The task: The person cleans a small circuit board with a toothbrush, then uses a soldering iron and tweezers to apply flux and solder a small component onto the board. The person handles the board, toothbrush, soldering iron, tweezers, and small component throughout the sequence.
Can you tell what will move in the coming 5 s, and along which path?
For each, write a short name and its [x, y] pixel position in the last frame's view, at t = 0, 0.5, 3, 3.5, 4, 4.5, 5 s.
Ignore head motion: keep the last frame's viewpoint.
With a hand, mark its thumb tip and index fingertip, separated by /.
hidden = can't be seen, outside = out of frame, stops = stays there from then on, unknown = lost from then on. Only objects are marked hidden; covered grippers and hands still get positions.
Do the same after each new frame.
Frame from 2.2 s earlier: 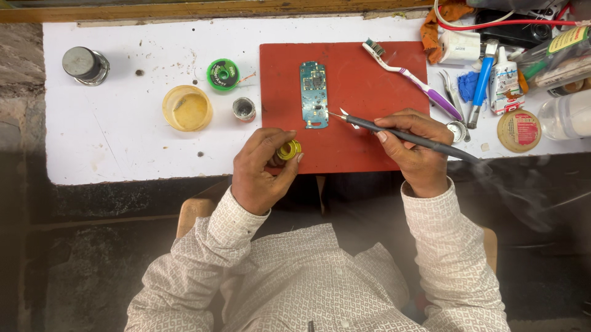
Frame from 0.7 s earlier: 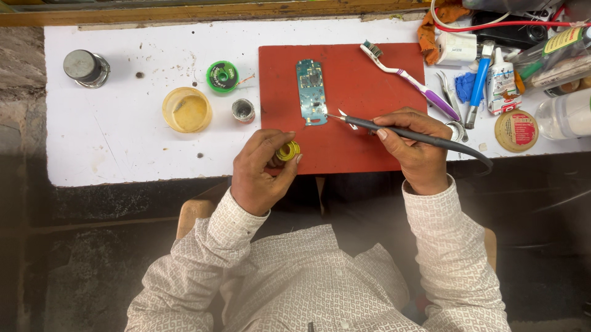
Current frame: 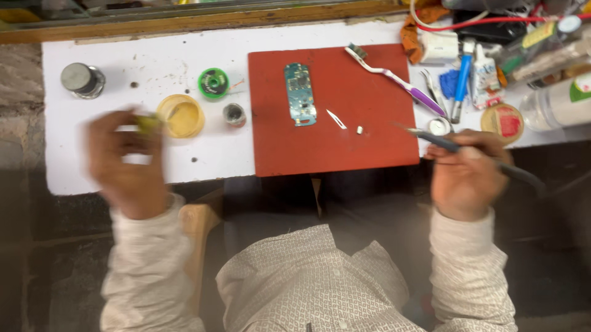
yellow wire spool: [144, 127] [112, 112] stops
thin scalpel blade: [336, 119] [336, 119] [336, 119] [336, 119] [330, 117] [358, 84] [388, 51]
left hand: [165, 127]/[145, 119] [123, 126]/[105, 115] [279, 180]/[279, 161] [316, 216]/[317, 208] [298, 152]/[291, 140] [300, 124]/[292, 113] [301, 126]/[298, 120]
right hand: [469, 156]/[460, 147] outside unknown

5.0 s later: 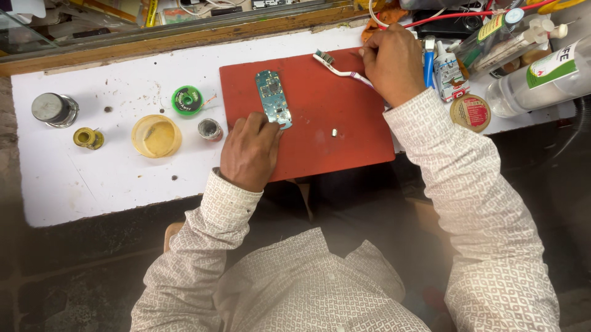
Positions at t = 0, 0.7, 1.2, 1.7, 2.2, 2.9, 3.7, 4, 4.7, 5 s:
blue-green circuit board: [273, 100] [275, 99] [279, 119] [307, 118] [306, 116] [310, 118] [313, 119] stops
small silver component: [334, 133] [354, 131] [368, 129] [355, 132] [346, 130] [336, 139] [332, 137] [333, 133] [335, 128] [336, 130]
left hand: [280, 134]/[277, 129] [285, 102]/[255, 60] [284, 112]/[264, 72] [311, 107]/[305, 82] [311, 105]/[301, 81] [316, 107]/[308, 77] [320, 109]/[308, 78] [320, 109]/[304, 83] [320, 113]/[299, 89] [321, 119]/[302, 94]
right hand: [357, 42]/[365, 44] [332, 140]/[334, 131] [374, 133]/[369, 122] [361, 135]/[360, 125] [352, 133]/[348, 120] [339, 144]/[340, 131] [336, 142]/[337, 130] [337, 140]/[337, 129] [339, 134]/[340, 127] [342, 135]/[342, 127]

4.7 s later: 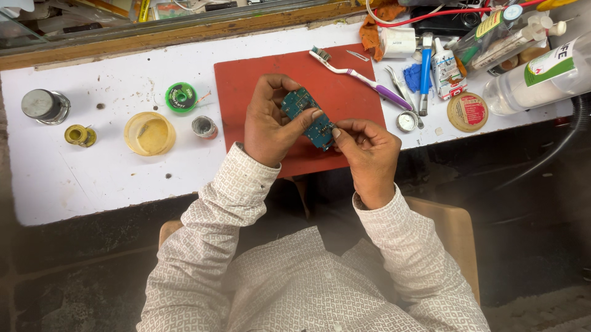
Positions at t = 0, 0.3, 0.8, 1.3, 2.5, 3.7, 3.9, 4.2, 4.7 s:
blue-green circuit board: [309, 119] [310, 120] [310, 119] [311, 118] [319, 130] [324, 137] [325, 139] [322, 135] [324, 134]
left hand: [316, 110]/[295, 87] [317, 117]/[298, 92] [316, 112]/[296, 87] [317, 109]/[295, 84] [324, 122]/[311, 94] [326, 127]/[316, 99] [324, 127]/[314, 94] [284, 135]/[274, 111] [221, 145]/[186, 115]
right hand: [336, 132]/[337, 125] [338, 133]/[339, 125] [337, 132]/[340, 126] [342, 132]/[343, 121] [339, 147]/[336, 148] [345, 163]/[363, 160] [346, 163]/[365, 163] [343, 161]/[364, 161] [374, 148]/[386, 146]

